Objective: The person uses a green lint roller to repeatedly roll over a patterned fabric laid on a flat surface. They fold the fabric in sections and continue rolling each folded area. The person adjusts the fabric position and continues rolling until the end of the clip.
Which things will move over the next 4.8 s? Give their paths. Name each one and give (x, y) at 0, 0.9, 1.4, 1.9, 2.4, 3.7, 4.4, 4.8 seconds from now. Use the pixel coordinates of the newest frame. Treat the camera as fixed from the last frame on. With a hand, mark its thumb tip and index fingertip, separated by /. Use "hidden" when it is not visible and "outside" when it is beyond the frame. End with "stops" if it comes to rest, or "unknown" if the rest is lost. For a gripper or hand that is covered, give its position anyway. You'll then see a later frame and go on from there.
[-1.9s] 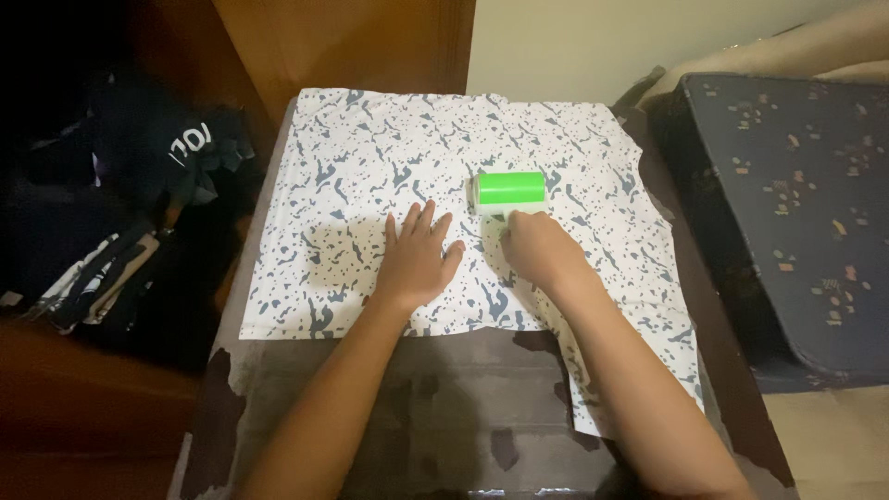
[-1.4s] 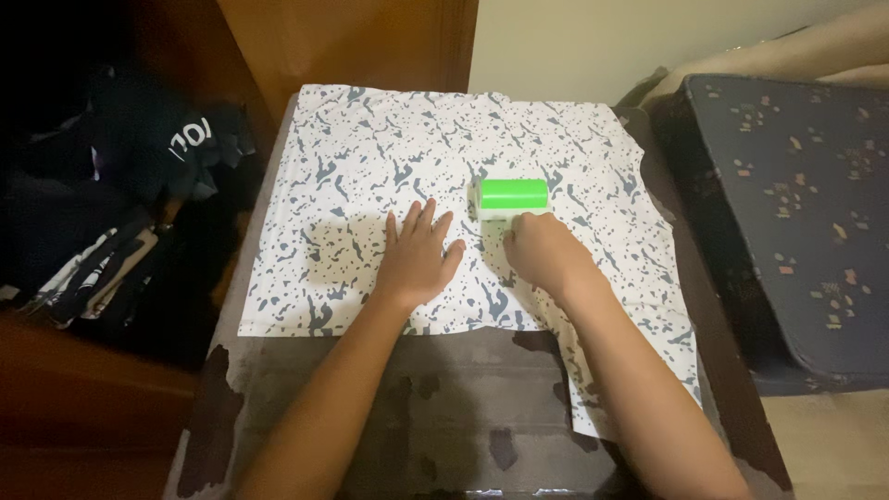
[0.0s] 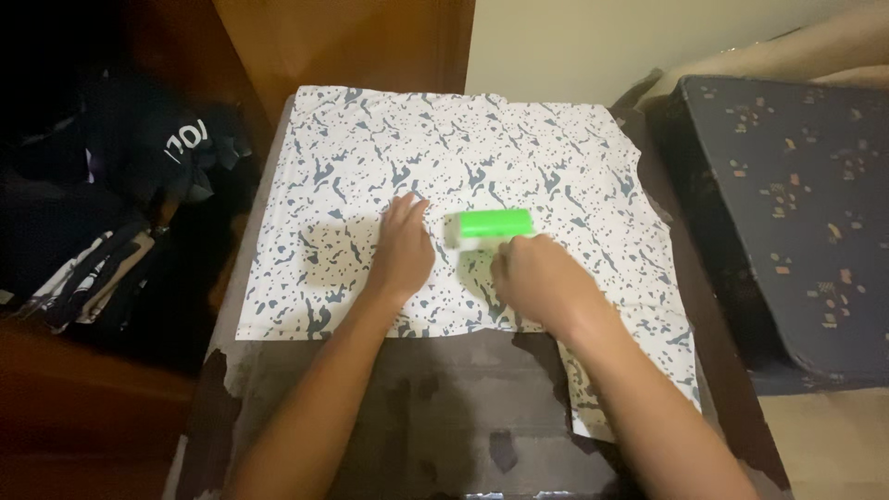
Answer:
green lint roller: (495, 226) (468, 190) (464, 183) (466, 215) (462, 239) (399, 240) (406, 198) (406, 192)
left hand: (423, 223)/(424, 195) (423, 228)/(407, 202) (422, 229)/(406, 204) (415, 229)/(407, 201) (394, 249)/(389, 220) (404, 293)/(390, 265) (411, 243)/(410, 249) (410, 236)/(410, 240)
right hand: (500, 262)/(510, 283) (466, 232)/(476, 228) (456, 222)/(471, 234) (455, 258)/(476, 275) (445, 288)/(469, 294) (461, 242)/(467, 209) (458, 253)/(462, 219) (456, 253)/(462, 219)

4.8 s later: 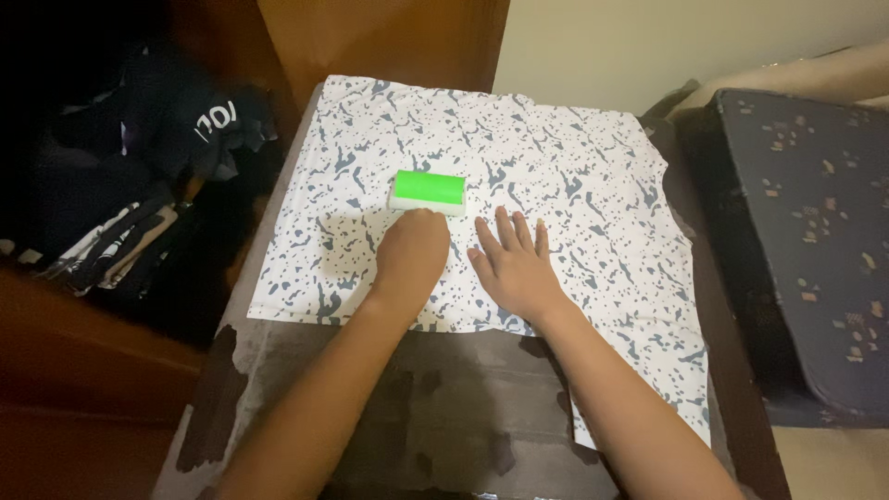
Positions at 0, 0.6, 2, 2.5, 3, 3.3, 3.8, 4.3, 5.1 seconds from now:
green lint roller: (428, 190) (430, 178) (428, 221) (393, 228) (395, 203) (393, 209) (397, 188) (396, 190) (391, 229)
left hand: (429, 234)/(429, 238) (427, 223)/(421, 210) (426, 263)/(420, 272) (398, 269)/(390, 282) (392, 252)/(383, 231) (398, 251)/(396, 259) (395, 224)/(396, 229) (396, 230)/(398, 236) (386, 278)/(386, 285)
right hand: (474, 254)/(481, 221) (474, 255)/(482, 223) (477, 255)/(484, 221) (460, 265)/(465, 223) (452, 276)/(455, 236) stops

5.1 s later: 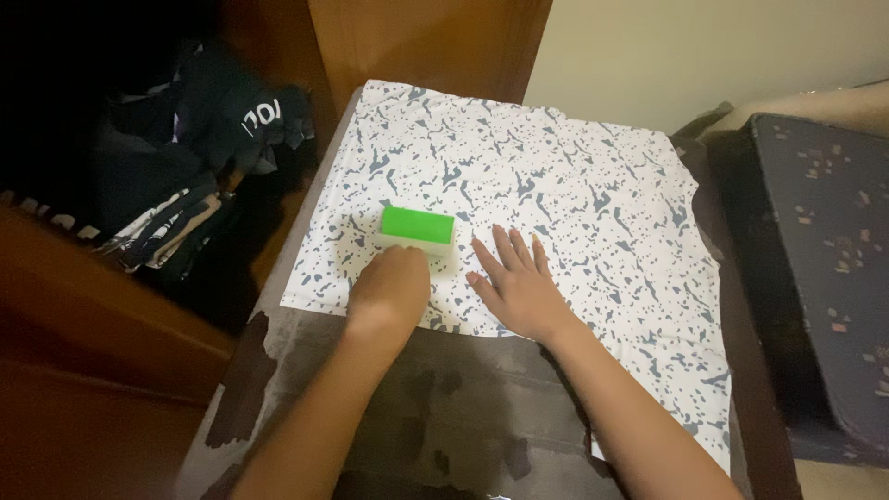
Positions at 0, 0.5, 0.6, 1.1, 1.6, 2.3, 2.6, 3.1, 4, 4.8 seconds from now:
green lint roller: (417, 229) (407, 226) (393, 221) (392, 198) (397, 175) (403, 179) (397, 192) (389, 214) (341, 210) (358, 165)
left hand: (409, 276)/(408, 284) (402, 259)/(394, 280) (398, 257)/(387, 270) (394, 232)/(388, 244) (397, 207)/(395, 208) (397, 215)/(397, 217) (395, 229)/(391, 238) (388, 251)/(383, 265) (340, 237)/(334, 246) (354, 195)/(351, 199)
right hand: (472, 278)/(478, 240) (479, 270)/(478, 233) (473, 268)/(473, 234) (445, 281)/(452, 241) (447, 283)/(451, 245) (439, 268)/(449, 229) (435, 266)/(442, 232) (434, 267)/(441, 230) (423, 268)/(424, 231) (423, 269)/(429, 234)

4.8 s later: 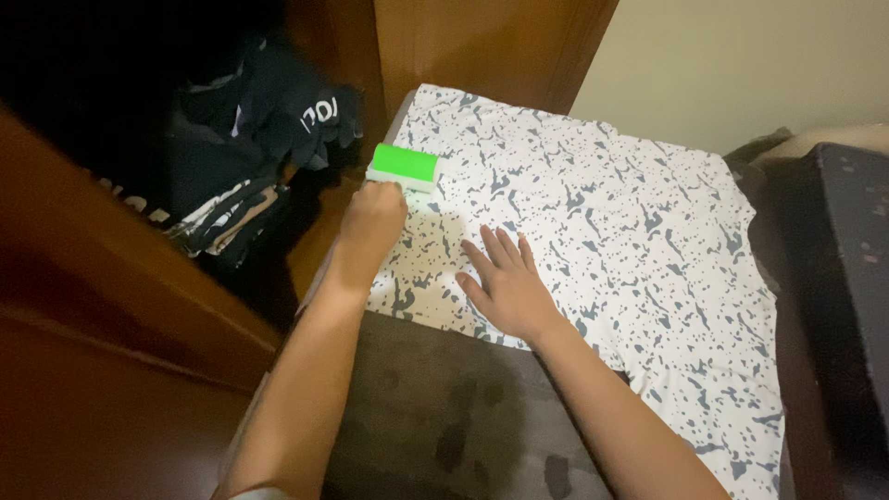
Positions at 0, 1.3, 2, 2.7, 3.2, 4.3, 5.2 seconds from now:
green lint roller: (404, 165) (392, 193) (495, 200) (511, 183) stops
white shirt with gray speckled pattern: (554, 233) (554, 233) (554, 233) (554, 233) (555, 235) (550, 231) (547, 211)
left hand: (397, 195)/(394, 199) (382, 220)/(379, 225) (471, 236)/(467, 203) (616, 423)/(645, 415) (641, 317)/(646, 311) (619, 332)/(609, 291) (457, 137)/(440, 112)
right hand: (460, 277)/(468, 242) (459, 276)/(466, 241) (567, 237)/(575, 214) (722, 431)/(789, 398) (811, 356)/(800, 321) (748, 356)/(765, 317) (657, 190)/(678, 170)

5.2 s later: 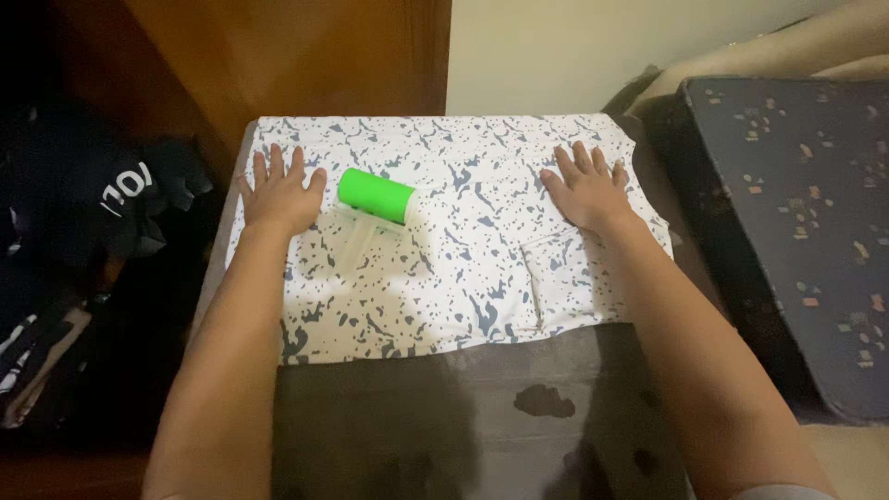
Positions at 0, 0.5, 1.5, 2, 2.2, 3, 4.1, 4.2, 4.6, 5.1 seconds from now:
green lint roller: (374, 200) (374, 200) (506, 251) (607, 259) (664, 261) (644, 264) (660, 288) (668, 299) (683, 320) (669, 313)
left hand: (321, 173)/(295, 149) (352, 222)/(333, 227) (482, 282)/(488, 295) (579, 306)/(575, 305) (560, 308)/(554, 284) (546, 309)/(536, 276) stops
right hand: (545, 176)/(560, 148) (463, 213)/(465, 206) (591, 311)/(585, 297) (626, 305)/(625, 272) (671, 298)/(692, 275) (655, 294)/(658, 292) (674, 309)/(686, 315) (684, 323)/(698, 330) (704, 340)/(720, 351) (681, 334)/(694, 350)

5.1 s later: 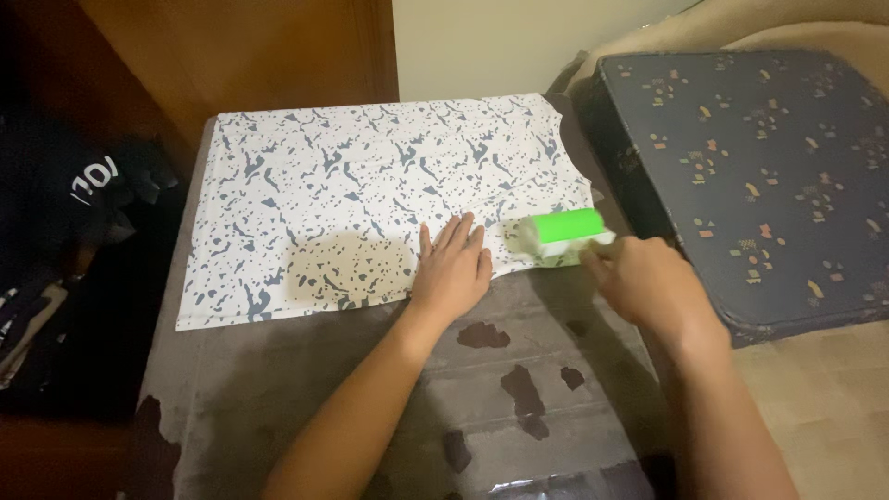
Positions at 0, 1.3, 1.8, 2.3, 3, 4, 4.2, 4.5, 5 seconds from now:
green lint roller: (567, 229) (512, 196) (511, 198) (527, 226) (529, 240) (491, 229) (482, 208) (492, 231) (503, 250)
left hand: (484, 253)/(476, 229) (475, 256)/(466, 226) (475, 255)/(466, 226) (474, 255)/(467, 227) (455, 235)/(458, 217) (431, 236)/(415, 209) stops
right hand: (585, 252)/(601, 268) (521, 229)/(529, 223) (520, 234)/(527, 222) (539, 254)/(559, 274) (543, 269)/(557, 281) (498, 263)/(512, 266) (488, 249)/(501, 228) (501, 259)/(516, 272) (517, 287)/(536, 300)

